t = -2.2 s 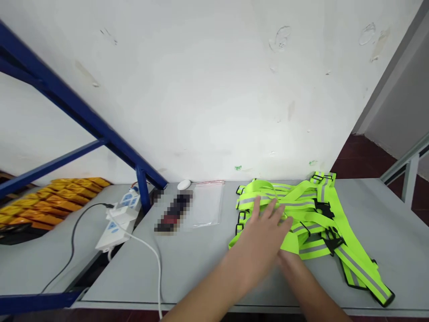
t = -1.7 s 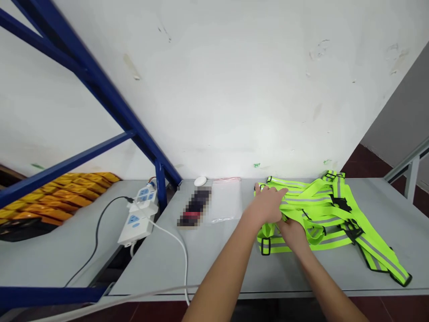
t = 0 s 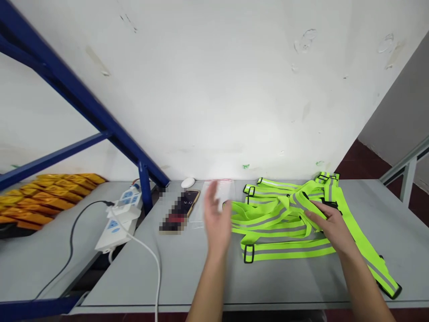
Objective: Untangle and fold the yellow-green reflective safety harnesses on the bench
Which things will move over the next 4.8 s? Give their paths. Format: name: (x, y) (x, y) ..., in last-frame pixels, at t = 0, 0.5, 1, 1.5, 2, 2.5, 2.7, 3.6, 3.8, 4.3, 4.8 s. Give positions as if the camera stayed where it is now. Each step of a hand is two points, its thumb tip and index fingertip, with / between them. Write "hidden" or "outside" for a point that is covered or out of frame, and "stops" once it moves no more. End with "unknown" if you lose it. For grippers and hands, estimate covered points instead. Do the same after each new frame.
yellow-green reflective safety harness: (276, 216) (282, 216) (281, 217) (288, 214) (286, 216) (286, 220) (284, 222) (272, 222) (269, 221) (268, 218) (260, 221)
left hand: (230, 199)/(214, 182) (280, 211)/(281, 202) (270, 225)/(270, 205) (261, 213)/(257, 206) (253, 215)/(244, 213) (243, 202)/(237, 207) (251, 204)/(253, 203) (300, 219)/(294, 208) (292, 213)/(286, 210) (286, 228)/(287, 222) (271, 231)/(270, 221)
right hand: (305, 210)/(305, 200) (307, 210)/(307, 201) (313, 208)/(314, 200) (322, 211)/(328, 208) (326, 213)/(335, 211) (324, 215)/(331, 211) (322, 216)/(330, 212) (303, 224)/(300, 211) (289, 231)/(284, 223) (291, 231)/(289, 224) (278, 233)/(271, 229)

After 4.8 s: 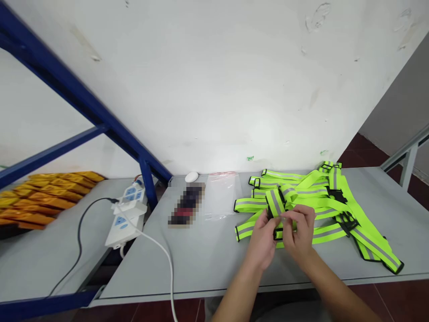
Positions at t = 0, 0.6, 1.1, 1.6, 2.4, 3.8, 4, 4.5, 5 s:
yellow-green reflective safety harness: (271, 208) (271, 209) (270, 198) (277, 181) (270, 220) (291, 211) (293, 210) (295, 208) (265, 212)
left hand: (283, 217)/(280, 209) (275, 219)/(272, 207) (270, 199)/(270, 193) (259, 185)/(256, 177) (248, 230)/(244, 224) (243, 225)/(238, 219) (245, 224)/(234, 215) (239, 212)/(227, 198) (247, 213)/(256, 193)
right hand: (290, 219)/(284, 215) (278, 229)/(283, 224) (283, 215)/(294, 211) (332, 181)/(302, 170) (271, 215)/(259, 217) (326, 189)/(322, 186) (329, 188)/(326, 186) (330, 199)/(325, 193) (277, 212)/(274, 181)

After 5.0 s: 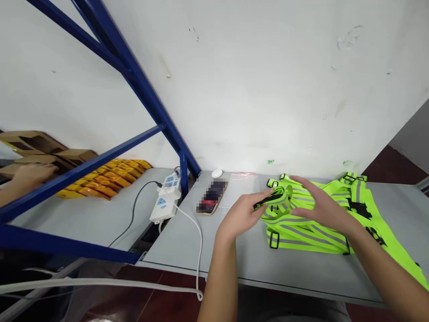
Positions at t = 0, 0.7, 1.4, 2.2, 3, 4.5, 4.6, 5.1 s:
yellow-green reflective safety harness: (285, 207) (302, 202) (312, 205) (295, 239) (289, 234) (294, 232) (295, 231) (297, 234)
left hand: (269, 206)/(277, 189) (304, 163)/(298, 159) (303, 164)/(296, 152) (294, 190)/(281, 175) (285, 188)/(286, 184) (303, 213)/(300, 207) (304, 214)/(301, 205) (302, 213)/(297, 207)
right hand: (296, 209)/(295, 181) (304, 166)/(297, 165) (311, 170)/(306, 176) (290, 203)/(292, 196) (291, 193)/(294, 201) (288, 193)/(290, 189) (289, 187)/(291, 185) (289, 190)/(289, 192)

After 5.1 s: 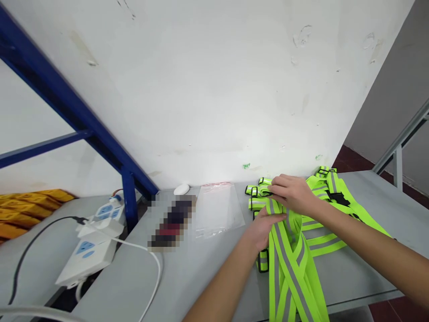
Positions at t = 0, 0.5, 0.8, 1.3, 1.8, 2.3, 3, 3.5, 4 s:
yellow-green reflective safety harness: (288, 243) (278, 238) (280, 234) (275, 232) (279, 228) (276, 227) (281, 227) (277, 228) (285, 219)
right hand: (271, 192)/(272, 195) (278, 200)/(270, 201) (284, 189)/(289, 177) (281, 199)/(281, 189) (285, 191)/(289, 192) (291, 202)/(282, 197) (283, 210)/(277, 198) (284, 210)/(280, 197) (295, 187)/(294, 191)

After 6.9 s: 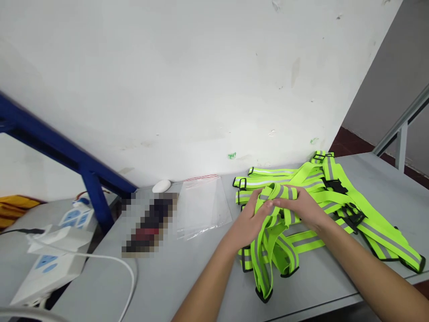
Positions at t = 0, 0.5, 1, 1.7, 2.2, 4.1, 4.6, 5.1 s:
yellow-green reflective safety harness: (273, 227) (280, 214) (281, 200) (267, 214) (278, 209) (292, 231) (280, 223) (278, 222)
left hand: (271, 203)/(266, 193) (283, 213)/(274, 193) (286, 230)/(291, 216) (270, 193)/(275, 195) (280, 202)/(280, 202) (270, 198)/(270, 214) (251, 188)/(260, 189) unknown
right hand: (274, 202)/(271, 191) (286, 188)/(284, 182) (285, 176)/(286, 165) (273, 214)/(258, 197) (280, 201)/(275, 189) (282, 194)/(280, 184) (286, 207)/(277, 200) (300, 174)/(315, 158)

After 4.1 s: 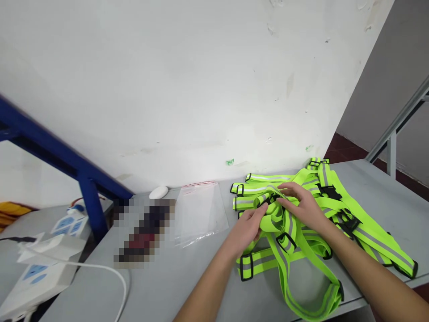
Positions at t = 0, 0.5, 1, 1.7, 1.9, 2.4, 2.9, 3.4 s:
yellow-green reflective safety harness: (288, 237) (276, 229) (275, 228) (272, 227) (274, 228) (261, 234) (265, 231) (271, 219)
left hand: (267, 204)/(266, 221) (249, 194)/(257, 195) unknown
right hand: (278, 201)/(277, 190) (282, 213)/(273, 206) (296, 180)/(310, 165) (277, 191)/(271, 175) (271, 183)/(266, 174) (253, 200)/(254, 179) (264, 216)/(258, 205) (289, 190)/(285, 192)

